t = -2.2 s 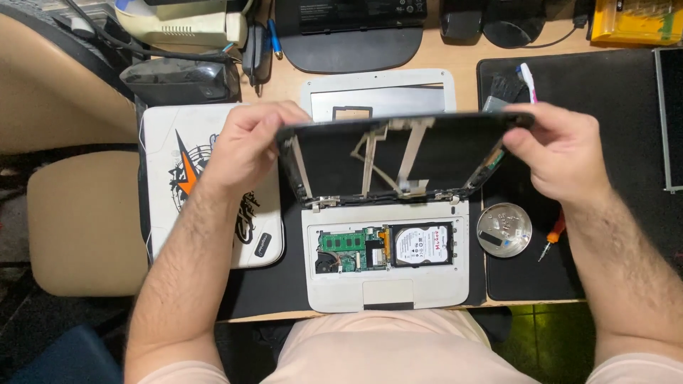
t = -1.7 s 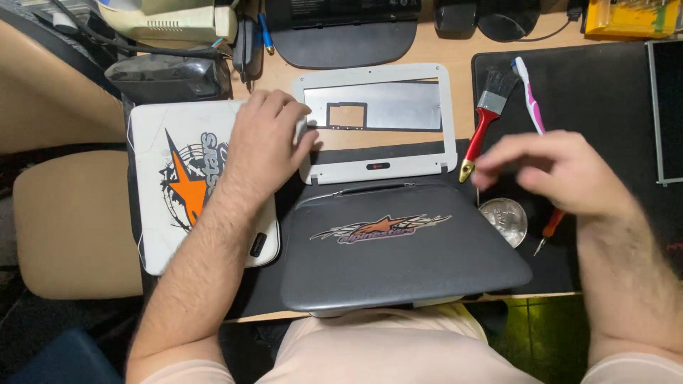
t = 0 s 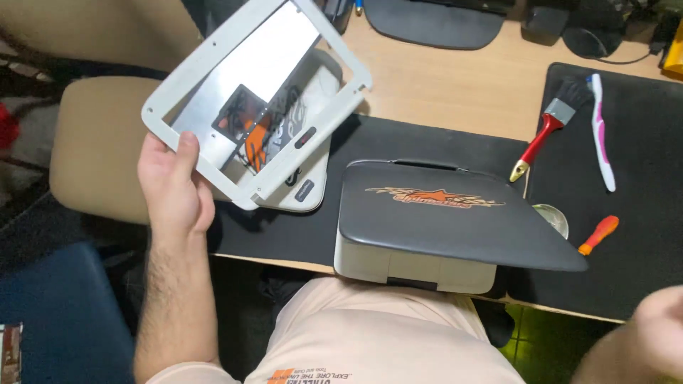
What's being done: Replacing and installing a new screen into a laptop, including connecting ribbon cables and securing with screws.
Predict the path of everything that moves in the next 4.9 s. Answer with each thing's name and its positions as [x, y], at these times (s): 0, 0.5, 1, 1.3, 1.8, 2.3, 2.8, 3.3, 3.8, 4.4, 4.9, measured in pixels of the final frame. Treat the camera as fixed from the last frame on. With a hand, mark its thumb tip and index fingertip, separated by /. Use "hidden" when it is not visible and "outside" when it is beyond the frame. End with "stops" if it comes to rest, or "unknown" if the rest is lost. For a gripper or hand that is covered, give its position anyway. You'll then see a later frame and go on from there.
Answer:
small white laptop with dark lid: [432, 213] [432, 213] [432, 213] [432, 213] [432, 213] [432, 213] [432, 213] [435, 215] [437, 173] [432, 175] [432, 175]
white screen bezel frame: [258, 98] [246, 120] [227, 117] [249, 116] [274, 120] stops
grey metal cover plate with cutout: [243, 77] [211, 109] [194, 115] [176, 114] [144, 115] [191, 225] [381, 292] [400, 281] [401, 284] [401, 272] [417, 284]
left hand: [192, 124]/[179, 108] [189, 176]/[185, 153] [187, 182]/[157, 167] [168, 178]/[190, 167] [148, 174]/[135, 160] [99, 246]/[23, 226] [277, 276]/[258, 264] [348, 223]/[383, 191] [367, 75]/[378, 110] [364, 121]/[352, 101] [379, 298]/[377, 247]
right hand: [681, 295]/[660, 275] [447, 285]/[450, 279] [430, 273]/[431, 272] [431, 270]/[432, 270] [422, 285]/[429, 274] [440, 274]/[458, 261] [429, 319]/[422, 278] [456, 288]/[443, 279] [451, 290]/[434, 289] [460, 283]/[449, 267] [469, 289]/[455, 275]

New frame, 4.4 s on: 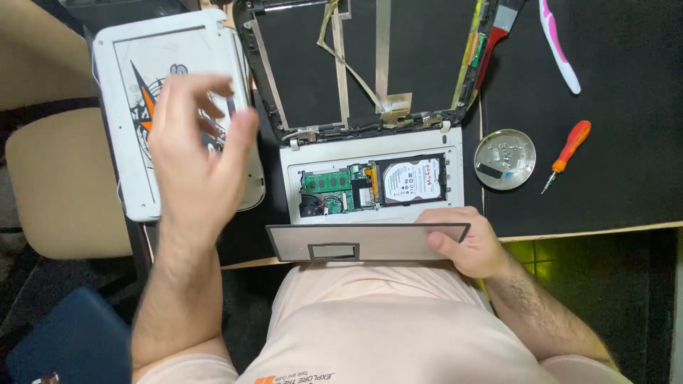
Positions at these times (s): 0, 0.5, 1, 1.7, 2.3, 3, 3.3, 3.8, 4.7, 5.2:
grey metal cover plate with cutout: [368, 242] [381, 253] [375, 235] stops
orange and red screwdriver: [569, 149] [569, 149] [569, 149] [584, 150] [430, 163] [402, 171] [404, 165] [388, 159] [405, 147] [404, 151]
left hand: [243, 101]/[229, 80] [342, 279]/[321, 229] [342, 270]/[330, 209] [398, 236]/[375, 180] [399, 234]/[374, 174] [396, 230]/[372, 174] stops
right hand: [429, 238]/[418, 224] [438, 243]/[424, 230] [446, 227]/[449, 199] [578, 137]/[602, 150] [409, 169]/[433, 155] [387, 169]/[407, 159] [387, 164]/[409, 155] [375, 161]/[392, 148] [387, 150]/[412, 137] [387, 155]/[410, 141]

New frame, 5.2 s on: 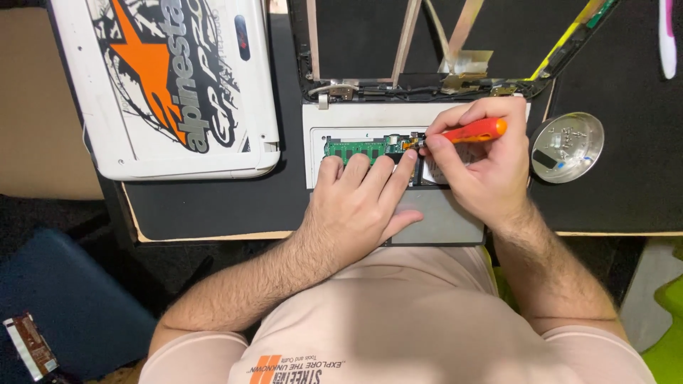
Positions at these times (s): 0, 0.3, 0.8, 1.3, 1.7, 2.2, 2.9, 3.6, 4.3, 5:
right hand: [436, 132]/[473, 121] [433, 132]/[470, 119] [433, 138]/[466, 108] [437, 136]/[481, 103] [434, 136]/[479, 110] [435, 135]/[477, 113] [436, 134]/[477, 111] [438, 133]/[480, 108] [437, 134]/[478, 114] [437, 133]/[477, 115]

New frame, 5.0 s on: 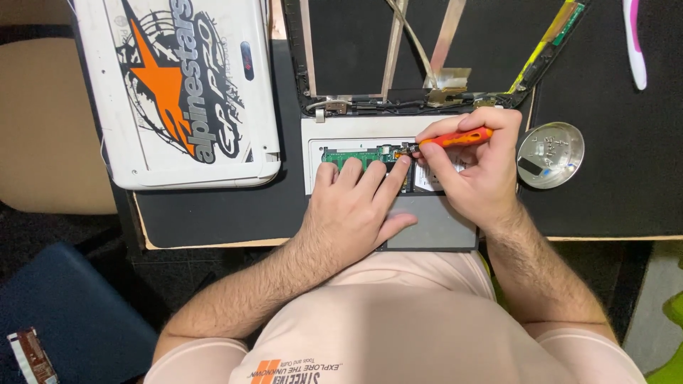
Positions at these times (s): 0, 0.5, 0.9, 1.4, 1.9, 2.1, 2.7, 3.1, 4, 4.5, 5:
orange and red screwdriver: [455, 139] [448, 152] [435, 169] [442, 163] [448, 154] [447, 153] [451, 152] [442, 168] [440, 170] [442, 168] [445, 166]
right hand: [427, 141]/[462, 124] [419, 147]/[455, 137] [412, 159]/[433, 160] [416, 160]/[444, 152] [416, 155]/[450, 143] [417, 154]/[450, 143] [418, 152]/[452, 141] [414, 161]/[440, 157] [411, 162]/[435, 161] [413, 162]/[438, 157] [418, 159]/[445, 153]

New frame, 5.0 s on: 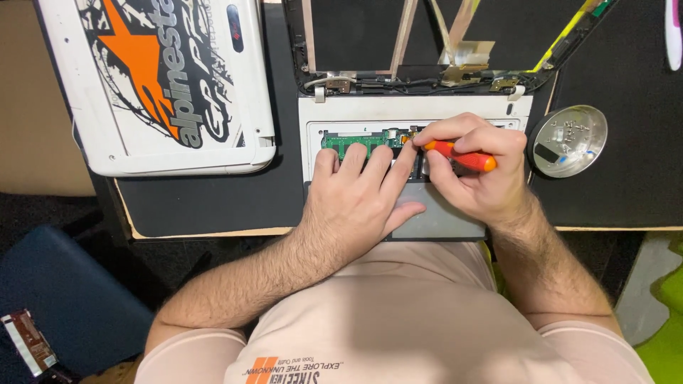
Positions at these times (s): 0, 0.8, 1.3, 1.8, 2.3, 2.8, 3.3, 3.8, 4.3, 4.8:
orange and red screwdriver: [458, 155] [459, 154] [463, 149] [462, 150] [460, 149] [460, 149] [454, 153] [500, 143] [495, 182] [563, 225]
left hand: [426, 204]/[410, 148] [425, 204]/[406, 147] [422, 204]/[405, 144] [423, 203]/[405, 146] [422, 202]/[405, 146] [422, 203]/[406, 147] [423, 202]/[405, 148] [422, 196]/[395, 167] [420, 194]/[423, 189] [352, 251]/[333, 190]
right hand: [428, 145]/[458, 140] [429, 149]/[461, 157] [434, 145]/[466, 148] [432, 146]/[464, 150] [427, 146]/[464, 149] [429, 147]/[464, 151] [426, 149]/[456, 151] [459, 145]/[518, 136] [469, 188]/[522, 163] [522, 219]/[537, 225]

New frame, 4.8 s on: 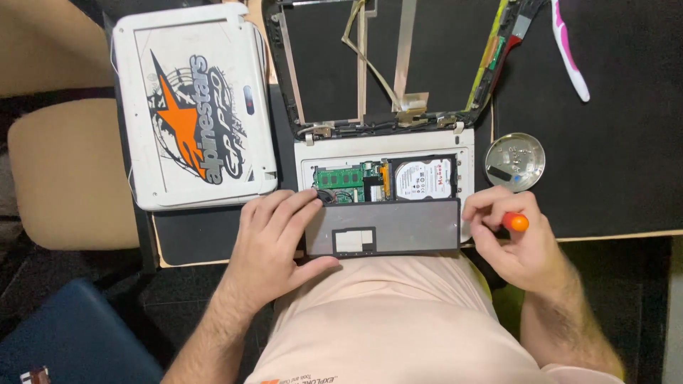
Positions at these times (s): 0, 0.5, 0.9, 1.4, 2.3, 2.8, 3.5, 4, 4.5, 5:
grey metal cover plate with cutout: [382, 227] [383, 226] [388, 194] [387, 184] [383, 180] [386, 179] stops
orange and red screwdriver: [512, 221] [486, 234] [496, 212] [484, 207] [470, 194] [609, 197] [600, 175] [598, 172] [604, 173] [612, 171]
left hand: [339, 256]/[321, 206] [327, 256]/[309, 196] [335, 224]/[309, 168] [340, 217]/[315, 168] [416, 190]/[433, 177] [448, 183]/[449, 180] [464, 173]/[447, 179] [453, 181]/[454, 173] [456, 180]/[448, 176] [442, 188]/[467, 169]
right hand: [481, 221]/[491, 224] [446, 254]/[482, 223] [453, 220]/[498, 210] [458, 201]/[488, 202] [459, 201]/[465, 164] [589, 190]/[584, 191] [595, 165]/[585, 166] [591, 161]/[582, 165] [597, 161]/[588, 165] [590, 159]/[598, 161]

